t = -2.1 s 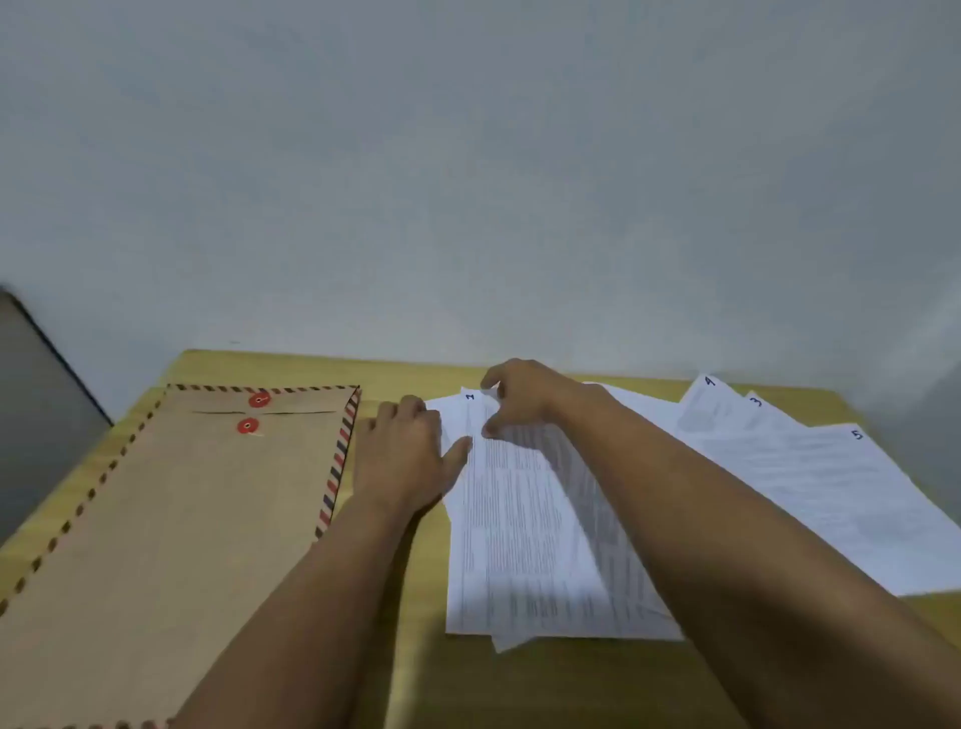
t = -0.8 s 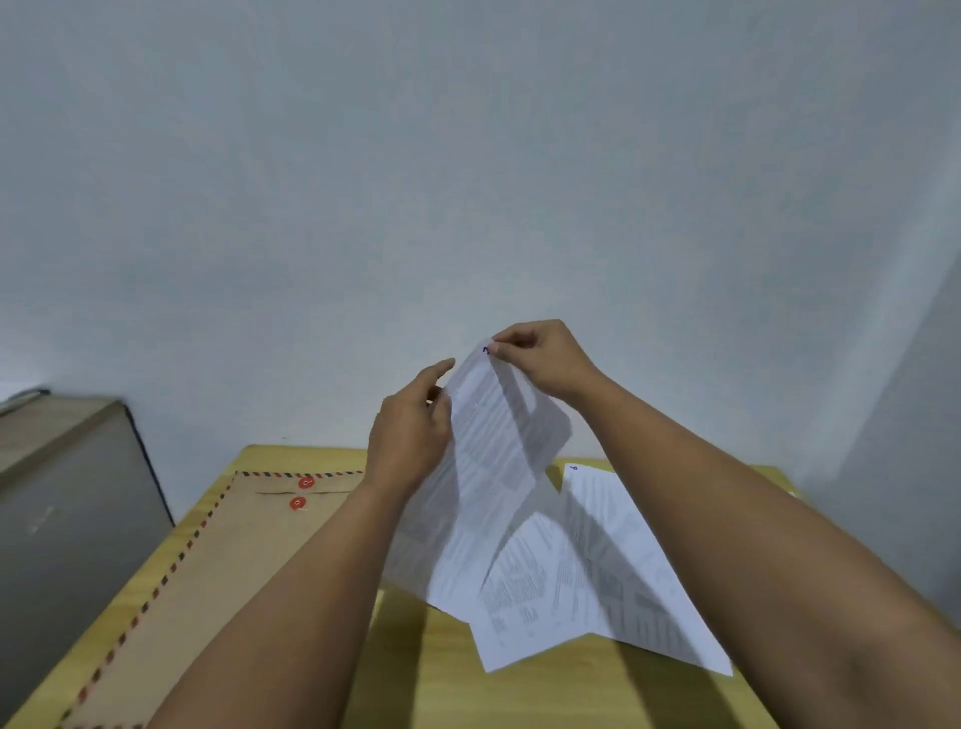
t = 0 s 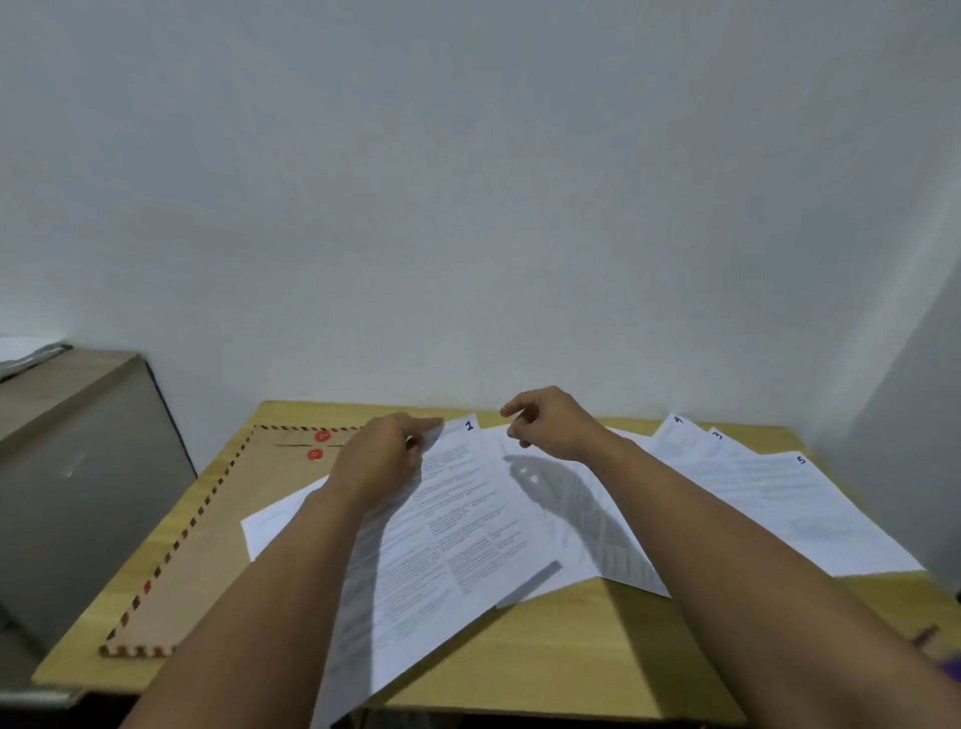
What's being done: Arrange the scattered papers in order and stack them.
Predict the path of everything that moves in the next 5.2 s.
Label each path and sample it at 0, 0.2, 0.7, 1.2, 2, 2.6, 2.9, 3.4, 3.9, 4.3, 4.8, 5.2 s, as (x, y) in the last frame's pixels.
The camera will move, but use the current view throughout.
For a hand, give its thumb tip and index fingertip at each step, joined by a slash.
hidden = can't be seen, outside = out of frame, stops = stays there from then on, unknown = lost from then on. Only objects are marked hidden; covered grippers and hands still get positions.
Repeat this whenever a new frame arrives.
printed sheet numbered 1: (408, 549) (393, 560) (391, 556) (383, 543) (481, 467) (493, 503) (486, 562) (509, 571) (562, 520) (566, 518) (569, 510) (543, 489)
printed sheet numbered 2: (548, 519) (548, 519) (525, 526) (510, 492) (597, 307) hidden hidden hidden hidden hidden hidden hidden
printed sheet numbered 3: (728, 445) (728, 445) (728, 445) (728, 445) (728, 445) (728, 445) (728, 445) (728, 445) (728, 445) (717, 445) (726, 426) (718, 379)
left hand: (406, 448)/(424, 454) (405, 463)/(427, 456) (389, 471)/(416, 462) (379, 451)/(411, 430) (455, 343)/(491, 296) (488, 369)/(500, 334) (486, 428)/(499, 390) (512, 471)/(536, 460) (565, 443)/(588, 434) (570, 449)/(594, 435) (573, 436)/(595, 433) (556, 398)/(583, 376)
right hand: (519, 431)/(506, 419) (500, 452)/(489, 435) (480, 454)/(469, 426) (482, 410)/(491, 410) (583, 320)/(565, 321) (581, 370)/(565, 363) (584, 436)/(569, 420) (608, 471)/(591, 451) (722, 460)/(725, 431) (715, 453)/(729, 442) (716, 392)/(711, 399) (712, 305)/(707, 311)

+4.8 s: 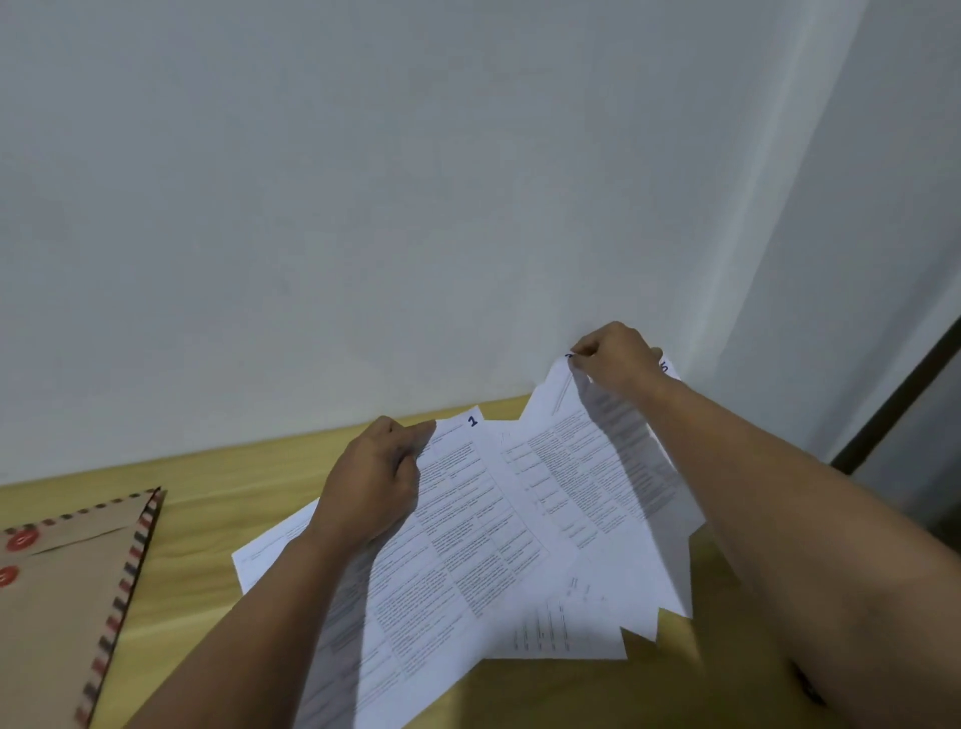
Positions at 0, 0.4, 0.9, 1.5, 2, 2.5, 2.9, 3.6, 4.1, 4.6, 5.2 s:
printed sheet numbered 1: (408, 564) (338, 572) (162, 636) (136, 691) (231, 698) (295, 700) (357, 640) (394, 574) (381, 558) (259, 561) (191, 599)
printed sheet numbered 3: (593, 394) (566, 349) (414, 273) (452, 423) hidden hidden hidden hidden hidden hidden hidden
printed sheet numbered 4: (552, 421) (552, 421) (552, 421) (552, 421) (552, 421) (552, 421) (552, 421) (551, 433) (534, 389) (458, 296) (475, 446)
left hand: (403, 459)/(434, 445) (342, 428)/(377, 387) (159, 448)/(210, 373) (77, 443)/(136, 347) (171, 473)/(223, 386) (247, 487)/(271, 414) (337, 489)/(352, 492) (380, 475)/(401, 446) (366, 447)/(392, 414) (211, 413)/(251, 323) (68, 388)/(94, 257)
right hand: (576, 356)/(572, 365) (541, 253)/(539, 262) (488, 31)/(460, 50) (367, 280)/(357, 272) (349, 360)/(320, 374) (375, 413)/(357, 408) (509, 460)/(495, 433) (546, 430)/(555, 407) (539, 319)/(532, 330) (438, 152)/(430, 171) (302, 229)/(275, 249)

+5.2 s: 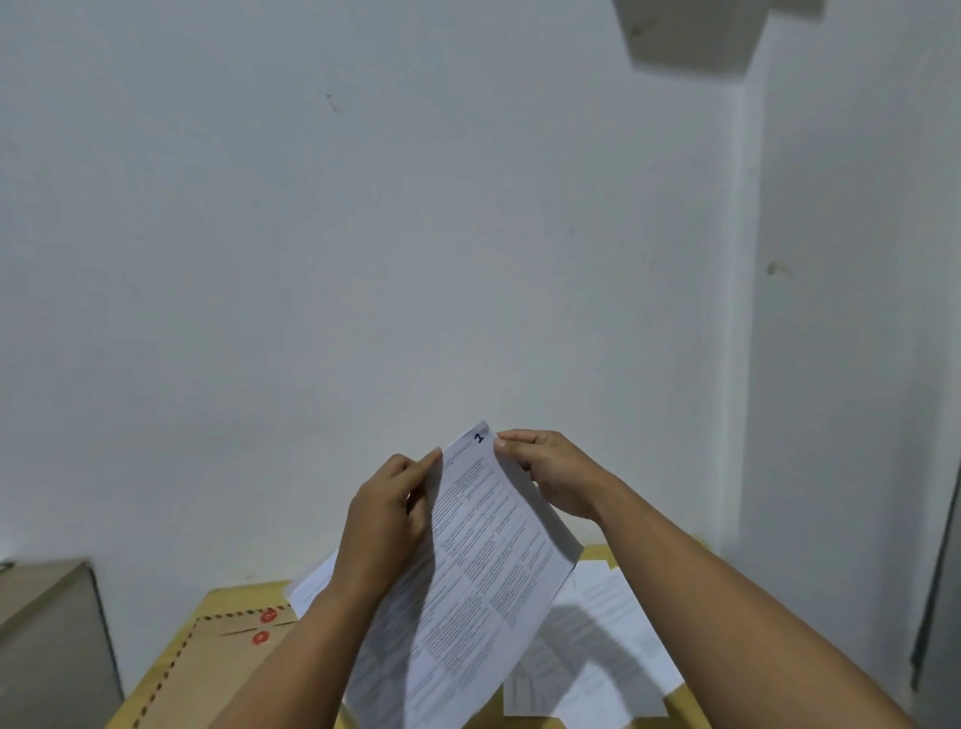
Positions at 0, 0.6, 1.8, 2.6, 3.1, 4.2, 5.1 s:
printed sheet numbered 1: (447, 579) (448, 601) (439, 717) (453, 674) (471, 630) (477, 632) (469, 697)
printed sheet numbered 5: (593, 646) (593, 646) (610, 664) (609, 620) (569, 524) hidden hidden
left hand: (418, 494)/(439, 453) (426, 510)/(436, 472) (419, 627)/(438, 600) (433, 595)/(455, 569) (456, 535)/(478, 500) (451, 534)/(465, 504) (455, 624)/(475, 612)
right hand: (494, 443)/(480, 448) (488, 469)/(475, 459) (591, 605)/(637, 582) (621, 532)/(617, 535) (542, 481)/(534, 482) (520, 506)/(509, 486) (556, 610)/(564, 557)

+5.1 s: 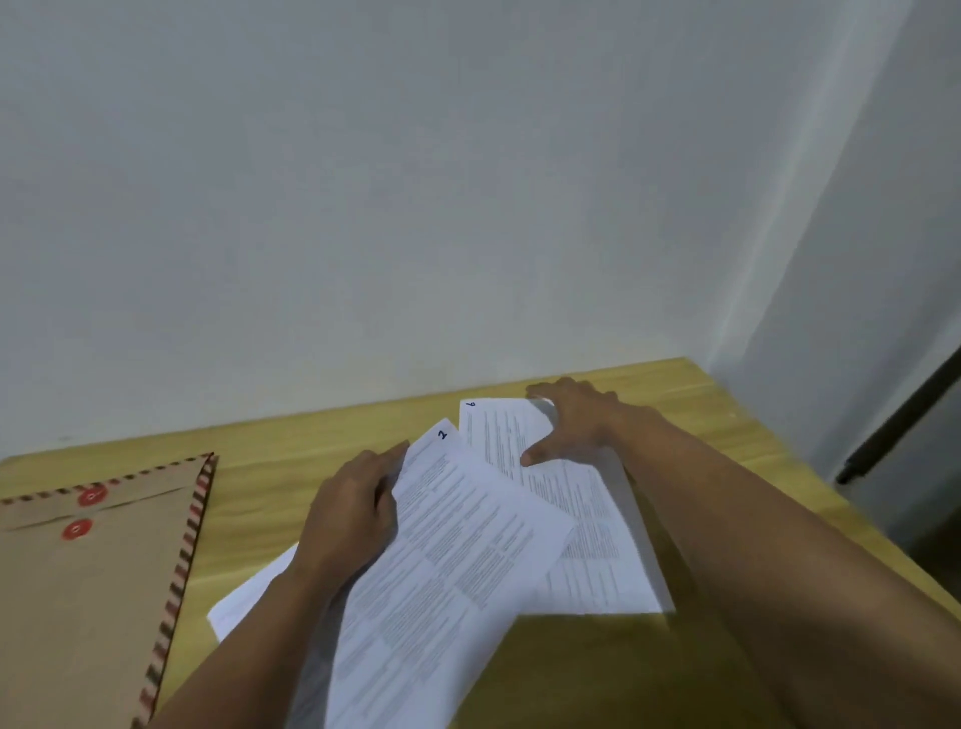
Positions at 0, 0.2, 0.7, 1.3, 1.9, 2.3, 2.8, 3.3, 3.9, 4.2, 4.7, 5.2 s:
printed sheet numbered 1: (398, 586) (397, 577) (399, 583) (377, 593) (352, 595) (349, 584) (363, 611) (355, 629) (474, 481) (493, 530) (487, 460) (486, 441)
printed sheet numbered 6: (568, 508) (568, 506) (572, 502) (562, 486) (592, 418) hidden hidden hidden hidden hidden hidden hidden
left hand: (375, 495)/(404, 478) (379, 484)/(412, 442) (381, 493)/(413, 441) (356, 480)/(395, 420) (288, 386)/(320, 271) (267, 356)/(300, 244) (287, 367)/(316, 247) (298, 379)/(342, 241) (272, 365)/(301, 339) (348, 458)/(393, 439) (362, 418)/(397, 390) (366, 419)/(401, 401)
right hand: (518, 464)/(529, 391) (523, 462)/(537, 395) (526, 457)/(552, 412) (548, 375)/(542, 375) (505, 308)/(490, 309) (498, 294)/(478, 224) (493, 310)/(473, 262) (506, 354)/(492, 307) (596, 338)/(603, 308) (581, 431)/(561, 416) (578, 411)/(563, 393) (580, 421)/(563, 409)

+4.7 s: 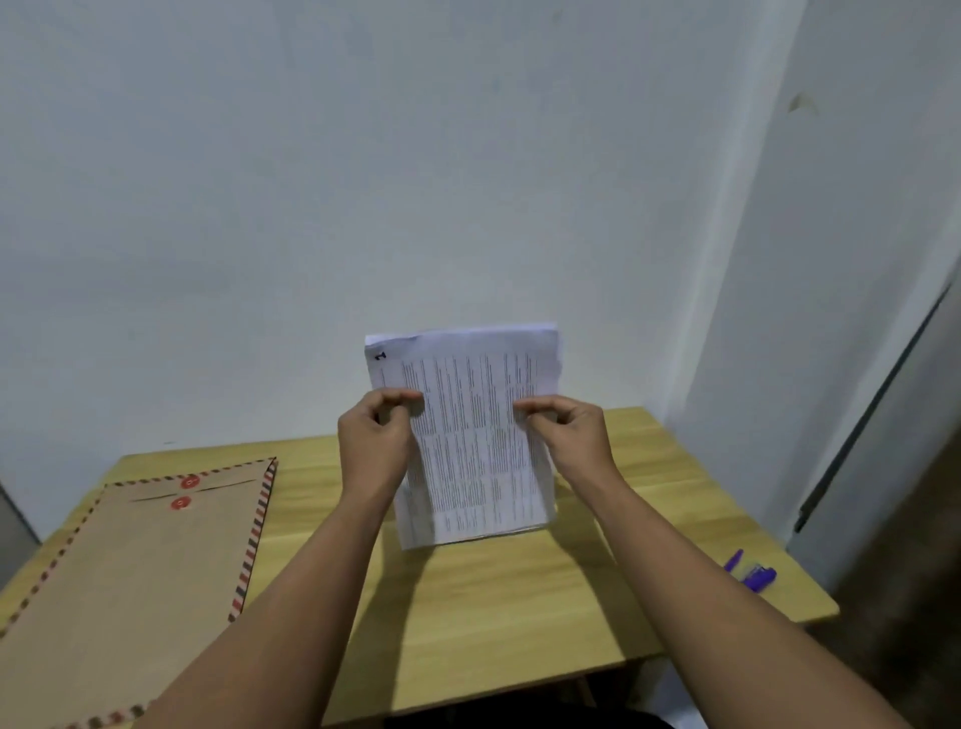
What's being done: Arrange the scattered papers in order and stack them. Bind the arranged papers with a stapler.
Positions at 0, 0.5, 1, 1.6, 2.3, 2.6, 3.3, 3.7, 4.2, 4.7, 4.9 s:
printed sheet numbered 1: (468, 439) (469, 429) (473, 440) (441, 481) (453, 576) stops
purple stapler: (752, 576) (752, 576) (752, 576) (752, 576) (752, 576) (752, 576) (752, 576) (752, 576) (598, 511) (575, 475) (572, 479)
left hand: (397, 416)/(419, 399) (399, 417)/(421, 407) (397, 434)/(419, 427) (389, 414)/(411, 420) (437, 484)/(456, 468) (451, 512)/(481, 503) (466, 525)/(489, 495) (483, 525)/(489, 501) stops
right hand: (529, 420)/(517, 406) (531, 428)/(518, 417) (533, 449)/(520, 437) (536, 414)/(529, 409) (524, 470)/(514, 451) (520, 496)/(518, 478) (561, 477)/(546, 470) (680, 527)/(729, 538) (583, 520)/(594, 518) (559, 498)/(569, 479) (558, 461)/(568, 494)

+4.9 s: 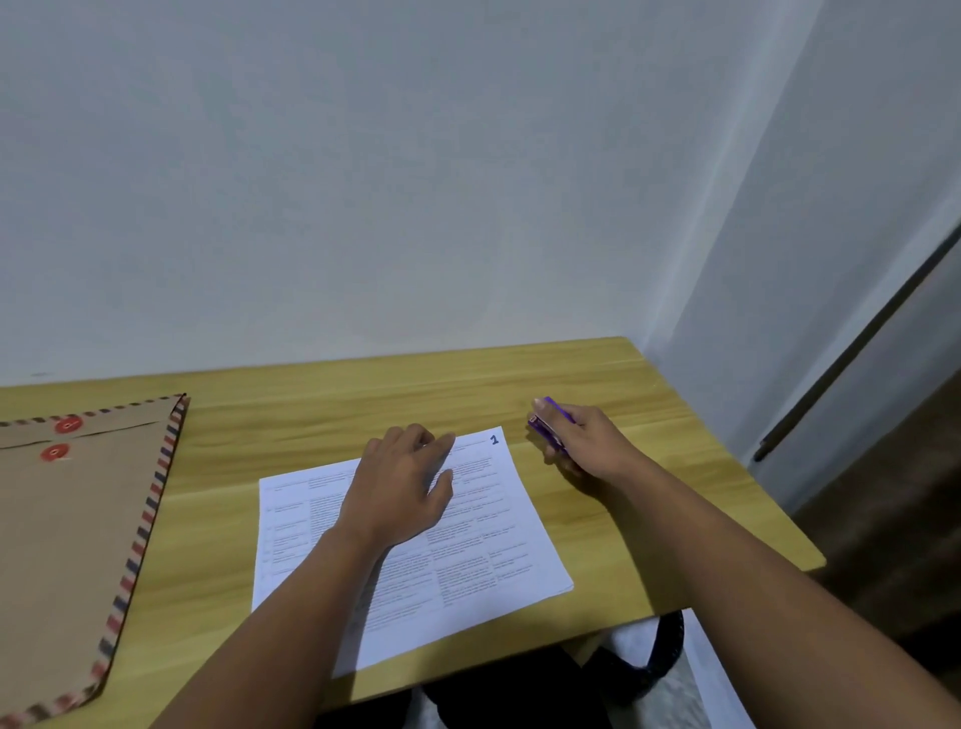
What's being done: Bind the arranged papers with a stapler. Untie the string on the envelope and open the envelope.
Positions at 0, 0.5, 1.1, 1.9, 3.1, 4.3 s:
purple stapler: (551, 427) (534, 439) (517, 437) (535, 430) hidden hidden
brown string-tie envelope with striped border: (63, 549) (63, 549) (63, 549) (63, 549) (52, 572) (169, 628)
left hand: (447, 476)/(452, 445) (444, 476)/(453, 432) (445, 475)/(455, 431) (448, 477)/(455, 437) outside (103, 521)/(101, 472)
right hand: (534, 404)/(543, 440) (506, 452)/(511, 443) (493, 449)/(500, 446) (509, 456)/(524, 444) (70, 500)/(119, 446) (173, 503)/(190, 504)

